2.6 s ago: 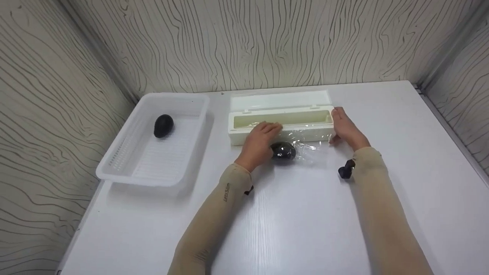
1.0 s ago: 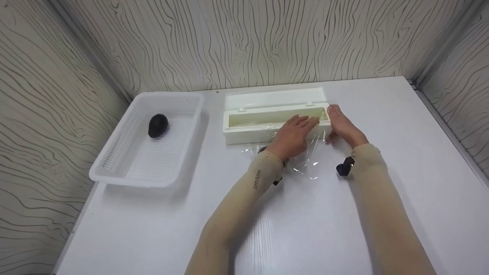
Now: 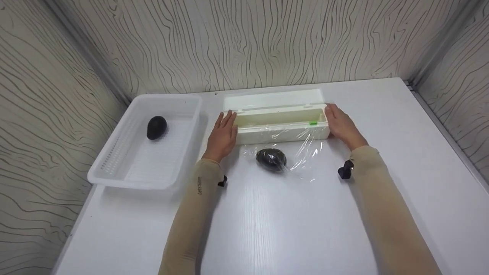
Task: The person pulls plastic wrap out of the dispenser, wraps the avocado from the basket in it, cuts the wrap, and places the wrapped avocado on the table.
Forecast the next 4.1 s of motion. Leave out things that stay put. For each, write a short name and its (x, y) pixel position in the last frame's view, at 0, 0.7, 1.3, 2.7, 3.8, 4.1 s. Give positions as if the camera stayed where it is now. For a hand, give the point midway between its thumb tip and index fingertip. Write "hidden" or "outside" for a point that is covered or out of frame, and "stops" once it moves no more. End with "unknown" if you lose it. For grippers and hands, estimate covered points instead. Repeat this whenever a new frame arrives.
green slide cutter: (313, 123) (310, 122) hidden hidden (325, 121) (325, 121)
right hand: (331, 113) (316, 131) (317, 131) (335, 130) (321, 141) (319, 143)

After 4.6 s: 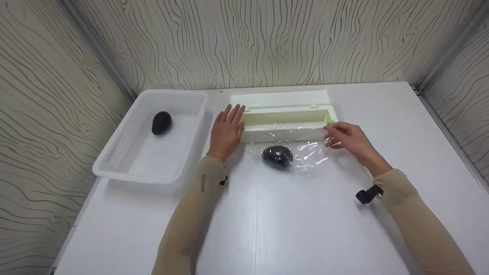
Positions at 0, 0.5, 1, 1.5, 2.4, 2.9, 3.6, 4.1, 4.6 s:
clear plastic wrap sheet: (289, 150) (286, 149) (283, 150) (280, 152) (279, 159) stops
left hand: (251, 122) (265, 146) (277, 162) (278, 166) (266, 177) (280, 175) (278, 167) (280, 167) (278, 164)
right hand: (332, 136) (319, 147) (287, 171) (289, 166) (286, 173) (287, 174) (290, 167) stops

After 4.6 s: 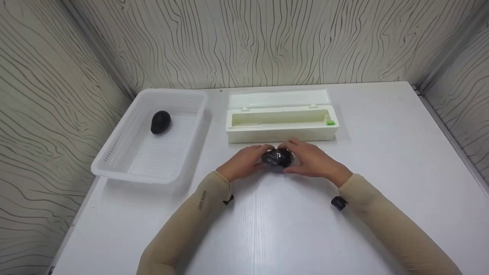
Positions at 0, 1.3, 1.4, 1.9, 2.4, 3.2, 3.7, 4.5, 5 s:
clear plastic wrap sheet: (278, 158) (277, 155) (276, 154) (280, 164) (281, 168) (282, 167) (281, 164) (280, 162) (281, 160)
left hand: (277, 164) (259, 163) (264, 169) (274, 173) (275, 171) (277, 173) (281, 170) (281, 174) (281, 167)
right hand: (286, 167) (289, 162) (288, 162) (291, 168) (298, 171) (295, 173) (291, 176) (288, 171) (287, 174)

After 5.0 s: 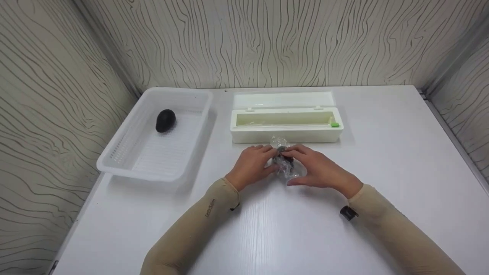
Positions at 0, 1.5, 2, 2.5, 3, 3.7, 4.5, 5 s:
right hand: (290, 176) (290, 169) (291, 167) (290, 165) (293, 164) (309, 153) (328, 139) (329, 139)

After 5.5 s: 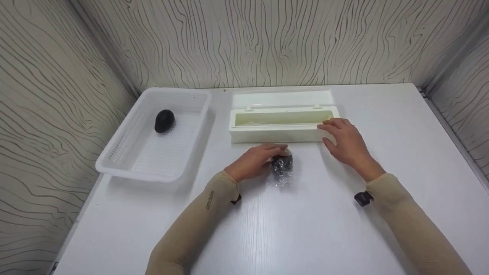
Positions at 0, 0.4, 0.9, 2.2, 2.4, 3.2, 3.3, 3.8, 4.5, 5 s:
right hand: (326, 140) (300, 176) (293, 178) (293, 170) (293, 171) (290, 162) (289, 162) (289, 161) (289, 162) (289, 169)

